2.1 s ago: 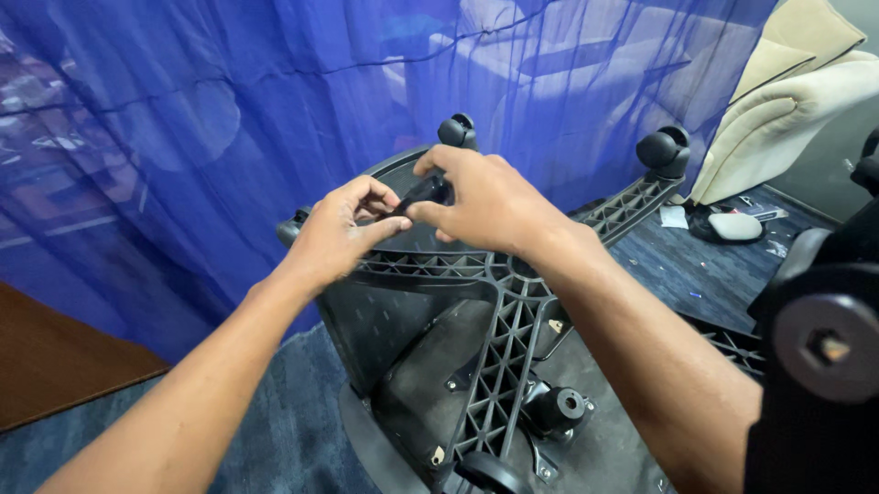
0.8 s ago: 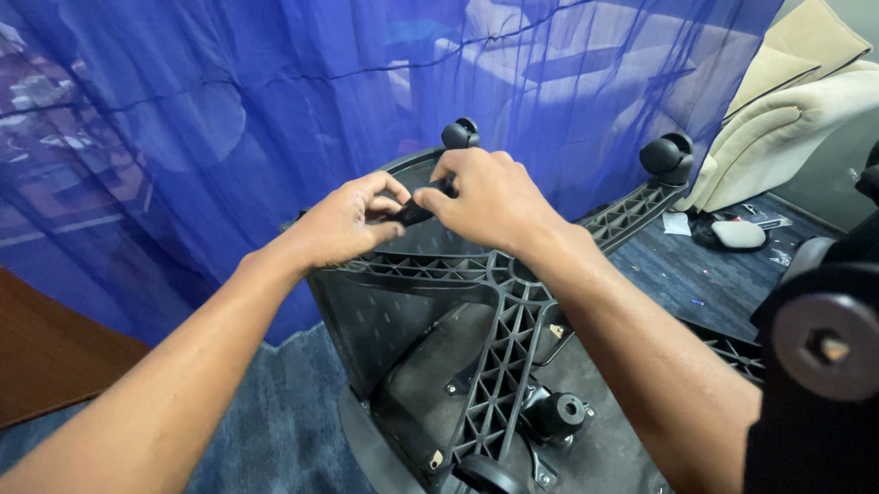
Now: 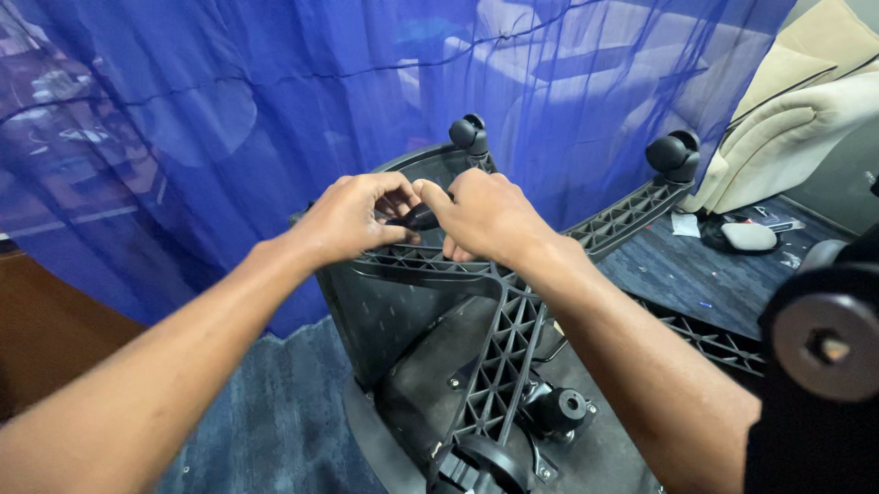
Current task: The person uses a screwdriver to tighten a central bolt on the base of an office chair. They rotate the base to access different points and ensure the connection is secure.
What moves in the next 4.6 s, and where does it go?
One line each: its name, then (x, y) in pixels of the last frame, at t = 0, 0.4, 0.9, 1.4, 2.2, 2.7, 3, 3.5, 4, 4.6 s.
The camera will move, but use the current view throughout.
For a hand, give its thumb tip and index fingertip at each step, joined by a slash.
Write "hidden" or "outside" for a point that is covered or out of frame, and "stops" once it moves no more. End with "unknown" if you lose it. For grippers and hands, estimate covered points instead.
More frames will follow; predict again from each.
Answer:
black-handled screwdriver: (413, 218) (417, 211) (417, 217) (422, 208) (420, 210) (420, 202) (411, 209) (419, 200) stops
left hand: (407, 236)/(409, 205) (403, 228)/(415, 205) (407, 230)/(417, 213) (407, 227)/(412, 206) (411, 229)/(424, 204) (406, 222)/(411, 194) (421, 237)/(417, 200) (415, 222)/(417, 202) (412, 225)/(408, 203) (412, 218)/(418, 204)
right hand: (420, 184)/(450, 240) (429, 197)/(451, 214) (430, 207)/(454, 216) (429, 227)/(448, 202) (427, 196)/(451, 210) (420, 215)/(431, 173) (418, 187)/(452, 211) (428, 203)/(442, 185) (418, 208)/(438, 167) (416, 212)/(434, 171)

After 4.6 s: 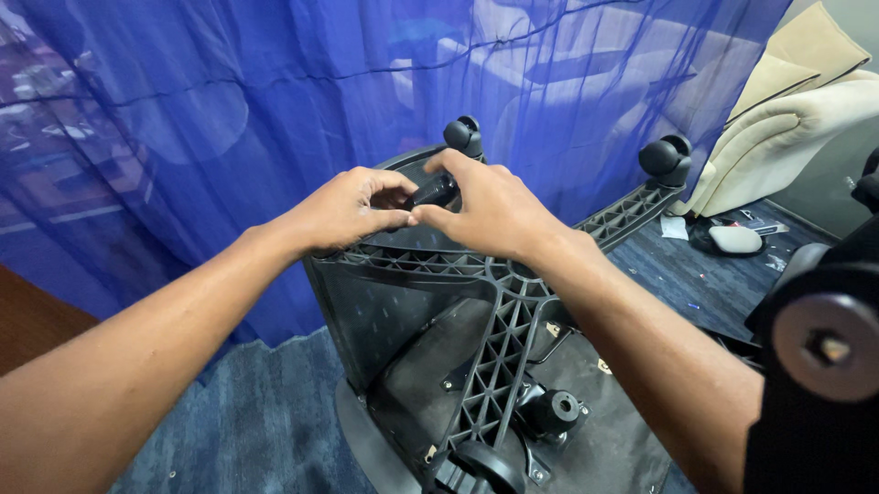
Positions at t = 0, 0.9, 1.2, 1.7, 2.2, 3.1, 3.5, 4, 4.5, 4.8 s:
black-handled screwdriver: (422, 198) (421, 220) (430, 215) (431, 227) (424, 221) (421, 217) (424, 226) (416, 246) (429, 240) (415, 243)
left hand: (411, 219)/(417, 205) (417, 240)/(417, 209) (422, 234)/(419, 209) (415, 238)/(417, 215) (417, 239)/(418, 211) (415, 242)/(416, 213) (415, 243)/(419, 222) (424, 271)/(425, 227) (420, 254)/(433, 242) (419, 260)/(424, 238)
right hand: (415, 213)/(434, 173) (428, 202)/(446, 223) (436, 226)/(425, 191) (435, 210)/(464, 239) (428, 212)/(453, 227) (435, 215)/(444, 219) (439, 237)/(438, 214) (441, 237)/(446, 240) (441, 253)/(449, 233) (431, 244)/(447, 249)

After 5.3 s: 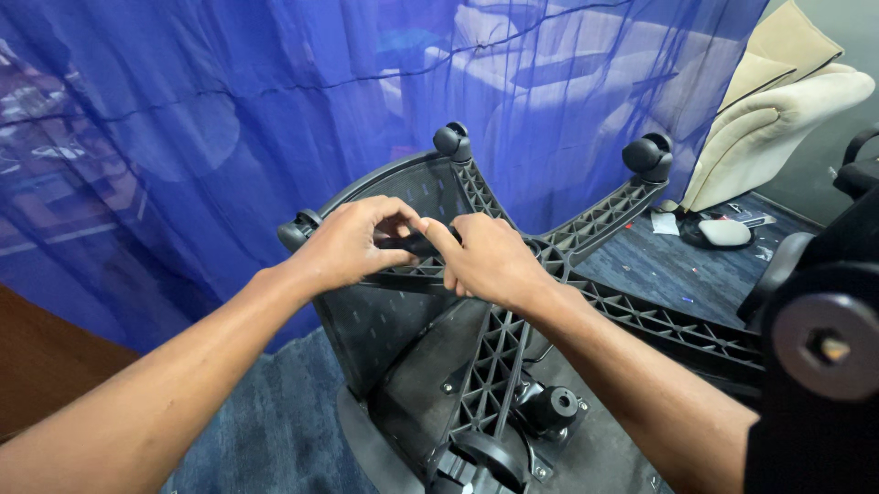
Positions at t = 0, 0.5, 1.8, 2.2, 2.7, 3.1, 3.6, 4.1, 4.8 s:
black-handled screwdriver: (409, 243) (406, 243) (417, 232) (409, 223) (401, 221) (406, 208) (420, 213) (564, 160) (541, 165)
left hand: (409, 262)/(413, 229) (413, 264)/(415, 230) (399, 247)/(401, 229) (405, 243)/(402, 211) (413, 244)/(409, 206) (397, 229)/(405, 212) (409, 239)/(401, 211) (530, 252)/(516, 216) (526, 130)/(540, 99)
right hand: (425, 227)/(450, 269) (430, 232)/(454, 263) (410, 230)/(431, 227) (416, 201)/(445, 234) (415, 196)/(440, 218) (413, 211)/(415, 194) (437, 183)/(460, 214) (584, 88)/(600, 115) (545, 101)/(560, 90)

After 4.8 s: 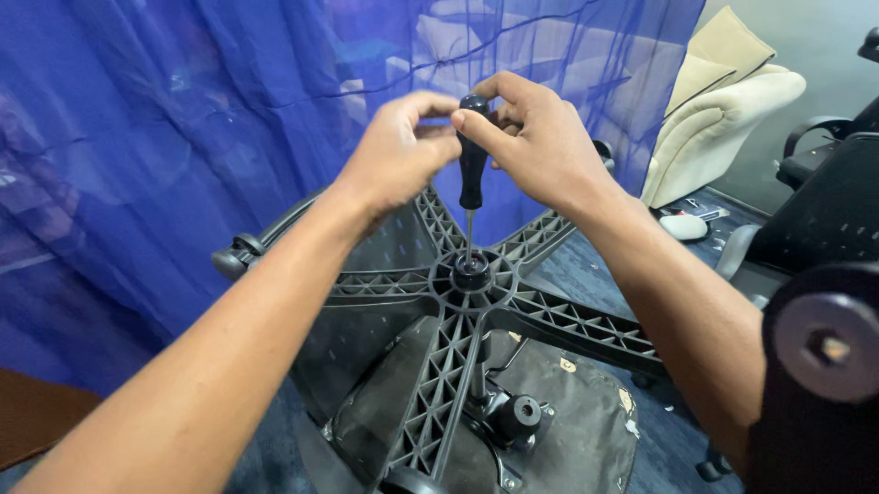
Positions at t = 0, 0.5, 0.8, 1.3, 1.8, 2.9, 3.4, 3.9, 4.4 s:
left hand: (453, 147)/(465, 116) (462, 102)/(455, 86) (457, 97)/(455, 81) (463, 115)/(483, 92) (461, 116)/(470, 87) (468, 119)/(481, 90) (469, 115)/(479, 92) (482, 112)/(493, 89) (477, 112)/(483, 94)
right hand: (463, 120)/(480, 107) (450, 141)/(463, 130) (448, 144)/(452, 130) (465, 167)/(451, 145) (453, 199)/(444, 189) (462, 207)/(447, 190) (464, 199)/(454, 179) (453, 202)/(451, 189) (451, 209)/(469, 193)

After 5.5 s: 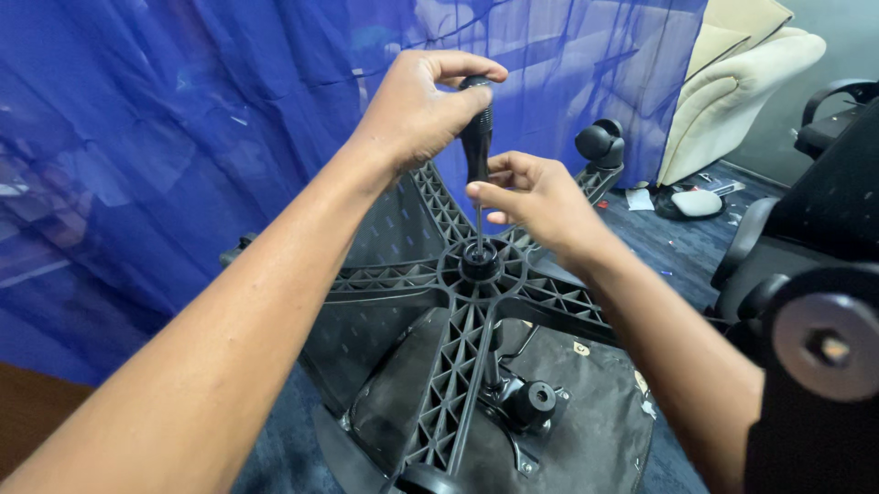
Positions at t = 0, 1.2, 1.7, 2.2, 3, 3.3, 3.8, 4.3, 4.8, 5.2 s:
left hand: (490, 92)/(506, 73) (492, 102)/(519, 78) (500, 98)/(510, 80) (472, 87)/(494, 72) (486, 86)/(499, 79) (504, 93)/(507, 69) (507, 100)/(527, 83) (497, 103)/(511, 80) (480, 86)/(492, 64) (505, 89)/(523, 63)
right hand: (472, 191)/(471, 176) (493, 185)/(473, 179) (467, 189)/(471, 172) (466, 186)/(483, 175) (466, 189)/(471, 178) (462, 188)/(490, 179) (462, 179)/(462, 184) (466, 184)/(482, 192) (461, 191)/(490, 183) (480, 188)/(470, 172)

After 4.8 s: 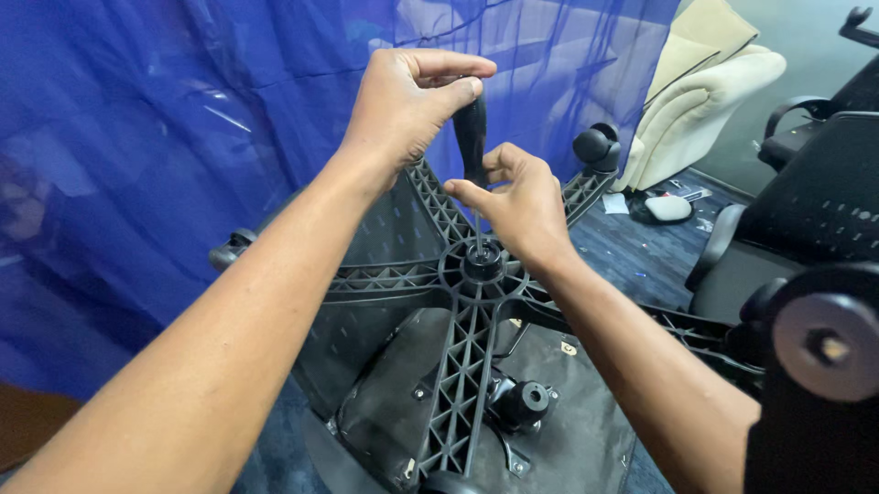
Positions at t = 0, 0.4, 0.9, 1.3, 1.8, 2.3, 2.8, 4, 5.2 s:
black-handled screwdriver: (472, 159) (489, 161) (501, 171) (490, 170) (484, 164) (492, 169) (486, 177) (472, 169) (463, 164)
left hand: (478, 86)/(490, 65) (502, 90)/(519, 65) (542, 103)/(545, 87) (502, 85)/(529, 74) (495, 90)/(497, 75) (501, 94)/(508, 75) (494, 102)/(500, 84) (486, 85)/(480, 80) (477, 80)/(476, 66)
right hand: (454, 190)/(483, 183) (474, 187)/(464, 172) (483, 191)/(479, 183) (482, 197)/(486, 177) (479, 184)/(475, 174) (480, 194)/(484, 185) (469, 206)/(493, 193) (457, 192)/(467, 178) (464, 180)/(437, 177)

